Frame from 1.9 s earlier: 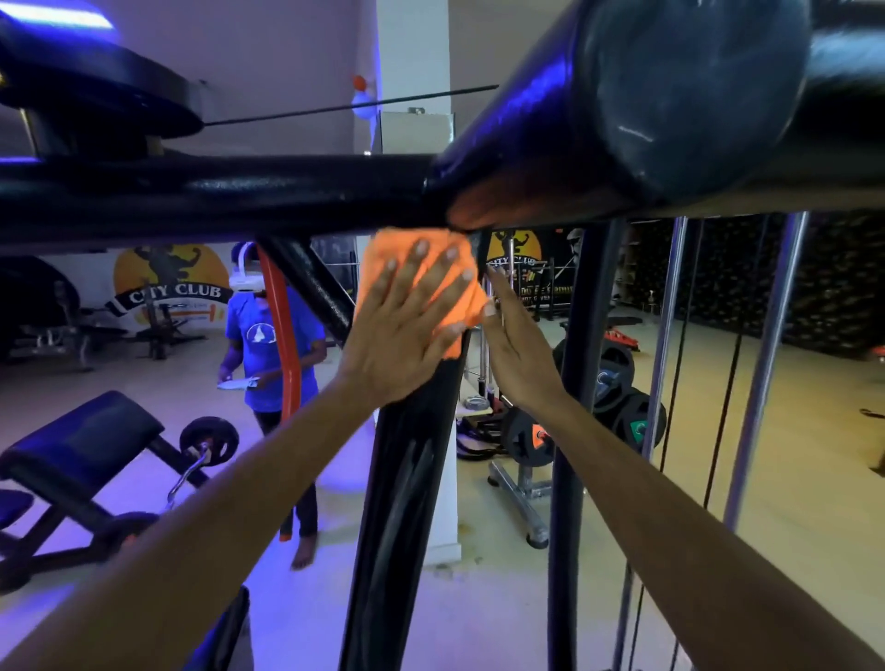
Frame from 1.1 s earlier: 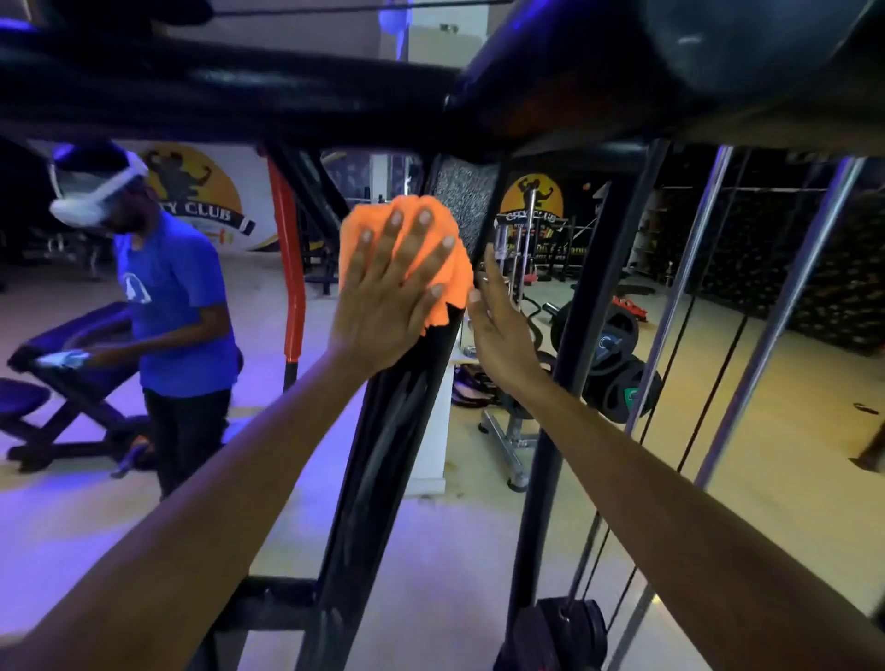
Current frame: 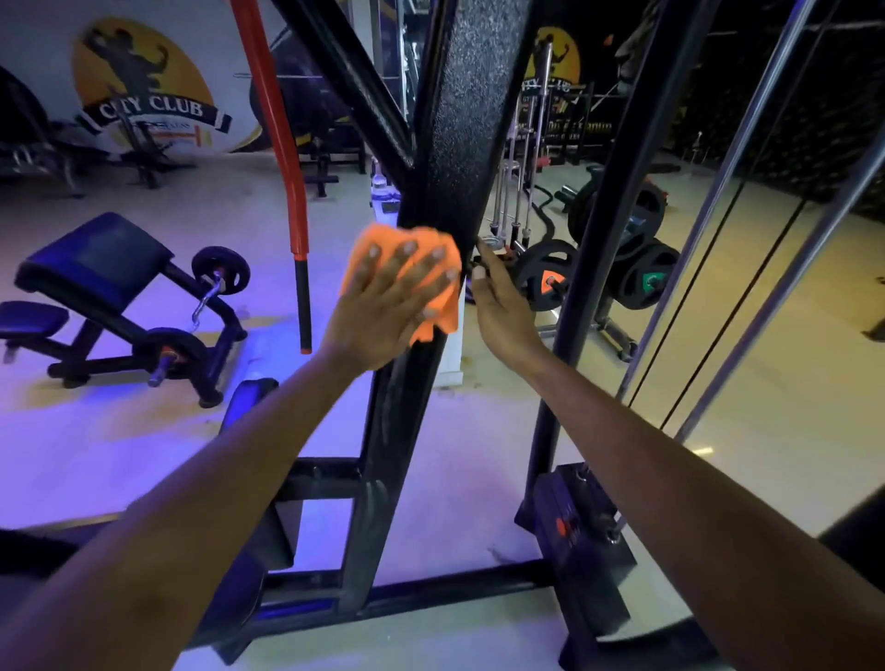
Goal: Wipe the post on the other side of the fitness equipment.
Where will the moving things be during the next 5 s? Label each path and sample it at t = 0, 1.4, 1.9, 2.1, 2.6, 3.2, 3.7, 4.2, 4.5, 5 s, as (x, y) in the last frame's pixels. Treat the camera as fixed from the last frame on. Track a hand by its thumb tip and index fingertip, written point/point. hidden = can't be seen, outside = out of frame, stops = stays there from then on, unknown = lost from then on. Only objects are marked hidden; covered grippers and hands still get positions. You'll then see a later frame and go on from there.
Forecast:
orange rag: (407, 281) (399, 373) (391, 443) (393, 428) (392, 444) (363, 495) (347, 501) (341, 487) (365, 520) (366, 523)
left hand: (431, 302)/(448, 261) (412, 376)/(417, 344) (396, 444)/(411, 423) (400, 430)/(413, 405) (398, 445)/(406, 425) (377, 494)/(385, 475) (356, 502)/(348, 484) (349, 487)/(344, 465) (373, 527)/(380, 507) (376, 528)/(376, 510)
right hand: (479, 272)/(478, 241) (440, 364)/(450, 327) (437, 397)/(441, 364) (428, 415)/(434, 384) (425, 426)/(436, 399) (408, 472)/(417, 443) (380, 485)/(385, 459) (396, 484)/(395, 462) (395, 497)/(408, 470) (392, 528)/(399, 501)

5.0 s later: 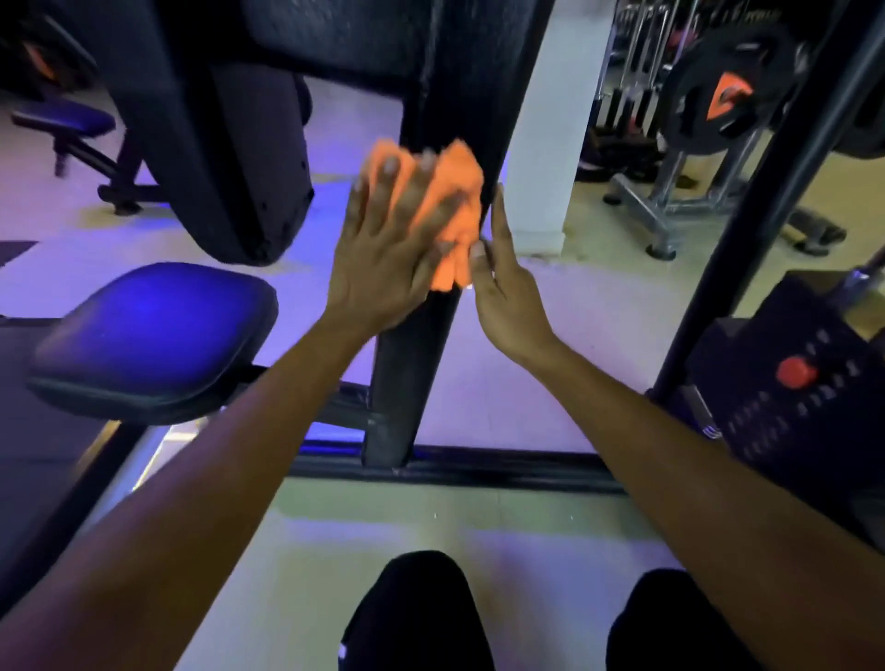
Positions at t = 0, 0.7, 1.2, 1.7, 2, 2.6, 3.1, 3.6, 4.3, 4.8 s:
orange rag: (425, 212) (435, 224) (432, 181) (397, 362) (393, 388) (394, 375) (337, 406) (277, 403) (306, 397) (343, 403)
left hand: (443, 234)/(450, 180) (448, 243)/(447, 186) (439, 199)/(433, 135) (396, 378)/(396, 337) (405, 405)/(403, 368) (407, 387)/(387, 353) (338, 414)/(330, 383) (295, 404)/(277, 375) (325, 393)/(317, 368) (371, 409)/(363, 380)
right hand: (478, 245)/(499, 192) (472, 296)/(466, 269) (476, 259)/(481, 224) (455, 351)/(456, 321) (442, 339)/(450, 309) (432, 365)/(431, 348) (393, 389)/(414, 431) (374, 387)/(362, 353) (382, 386)/(379, 353) (379, 391)/(379, 354)

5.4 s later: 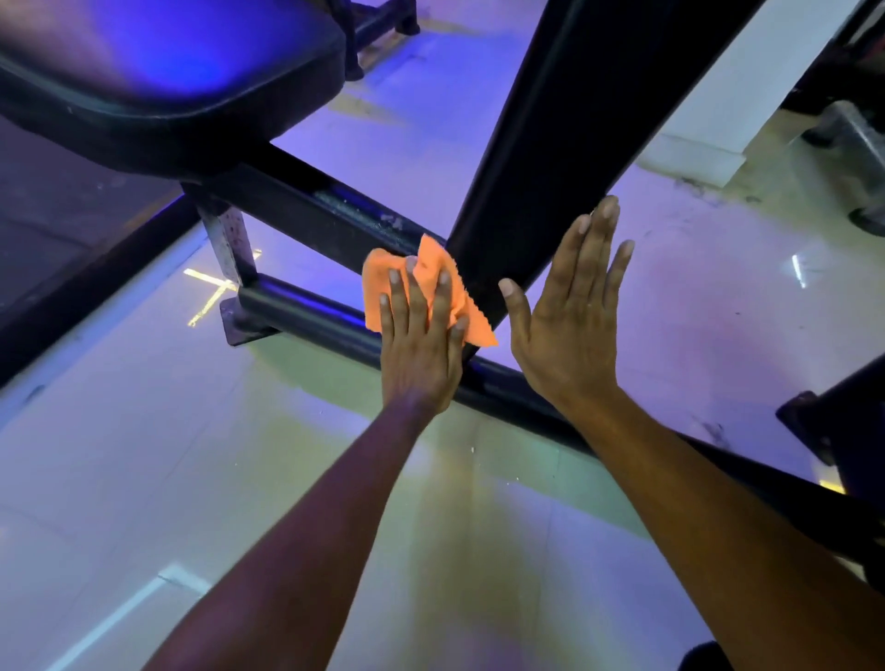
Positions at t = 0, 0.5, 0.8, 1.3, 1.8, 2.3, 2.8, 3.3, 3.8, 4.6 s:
orange rag: (426, 293) (427, 338) (428, 340) (437, 391) (497, 390) (494, 396) (450, 406) (428, 356) (423, 342) (377, 281)
left hand: (456, 321)/(433, 273) (440, 365)/(451, 330) (442, 362)/(446, 320) (455, 416)/(452, 374) (528, 401)/(533, 369) (513, 409)/(512, 371) (462, 411)/(428, 387) (449, 365)/(413, 334) (444, 347)/(402, 318) (405, 287)/(373, 241)
right hand: (515, 270)/(595, 221) (511, 296)/(527, 260) (510, 300)/(516, 275) (496, 326)/(491, 352) (556, 388)/(567, 389) (579, 405)/(576, 383) (540, 402)/(555, 375) (468, 346)/(471, 339) (480, 322)/(488, 310) (469, 302)/(502, 349)

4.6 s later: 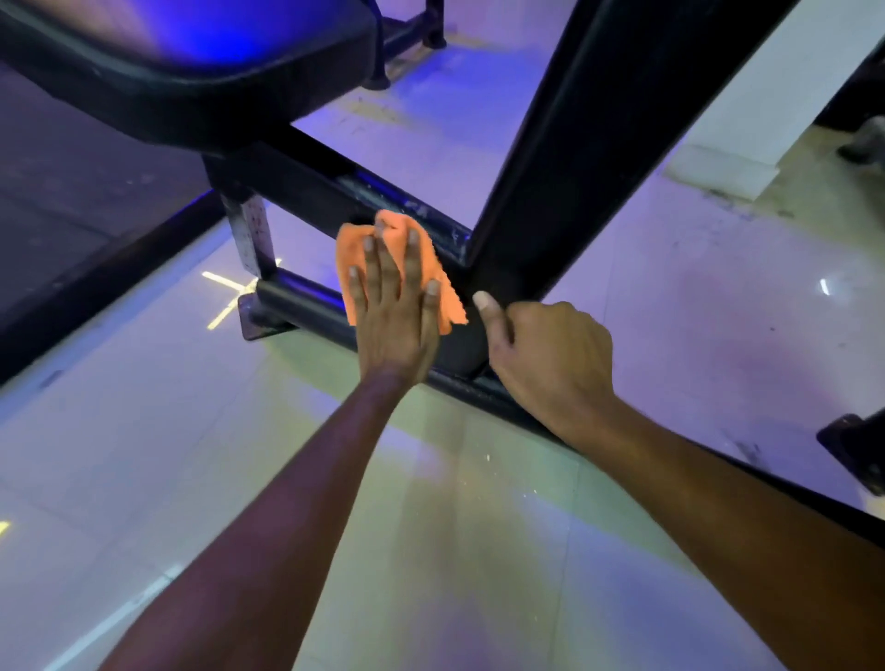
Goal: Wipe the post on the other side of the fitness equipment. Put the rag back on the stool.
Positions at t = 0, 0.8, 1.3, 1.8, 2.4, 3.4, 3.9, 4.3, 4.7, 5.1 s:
orange rag: (398, 271) (316, 216) (340, 234) (335, 308) (365, 390) hidden hidden hidden hidden hidden
left hand: (427, 278)/(396, 229) (347, 218)/(312, 171) (366, 235)/(331, 181) (300, 272)/(332, 271) (264, 291)/(359, 300) unknown
right hand: (494, 292)/(528, 344) (428, 250)/(439, 195) (422, 253)/(442, 198) (386, 240)/(402, 216) (426, 231)/(416, 314) unknown

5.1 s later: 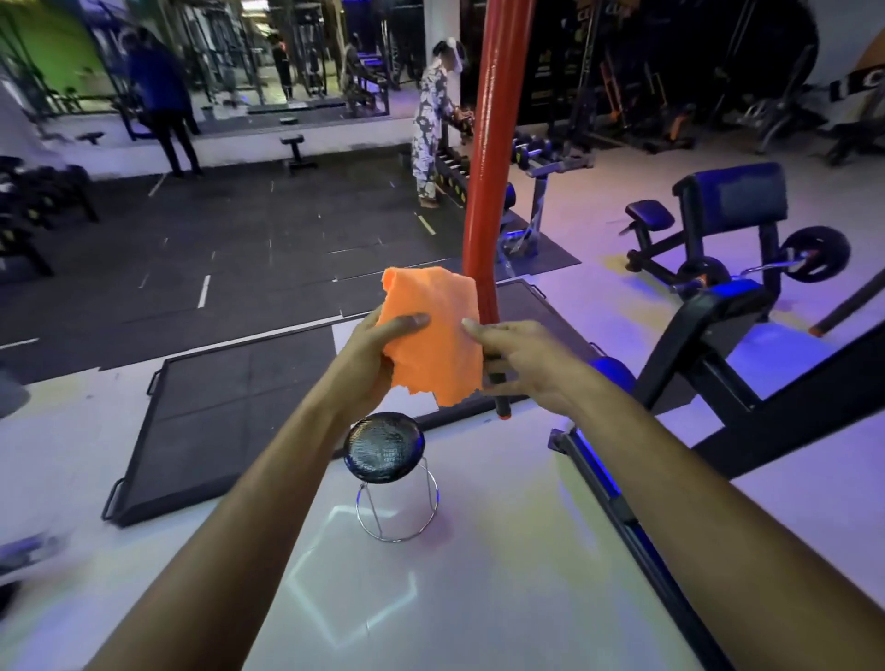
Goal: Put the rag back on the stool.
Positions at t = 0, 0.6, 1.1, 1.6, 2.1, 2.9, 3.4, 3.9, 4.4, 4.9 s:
orange rag: (431, 333) (425, 361) (441, 379) (419, 388) (429, 358) (444, 255) (464, 245) (398, 241) (355, 281) (352, 300)
left hand: (426, 322)/(430, 312) (384, 338)/(406, 313) (382, 389)/(373, 385) (420, 365)/(406, 366) (401, 340)/(413, 332) (446, 235)/(448, 227) (473, 221)/(477, 214) (409, 212)/(417, 222) (355, 254)/(378, 271) (355, 275)/(367, 297)
right hand: (461, 323)/(466, 343) (426, 328)/(423, 332) (476, 349)/(475, 350) (450, 379)/(456, 379) (443, 351)/(440, 343) (450, 249)/(443, 272) (482, 220)/(500, 221) (414, 220)/(427, 234) (360, 278)/(371, 290) (350, 298)/(369, 309)

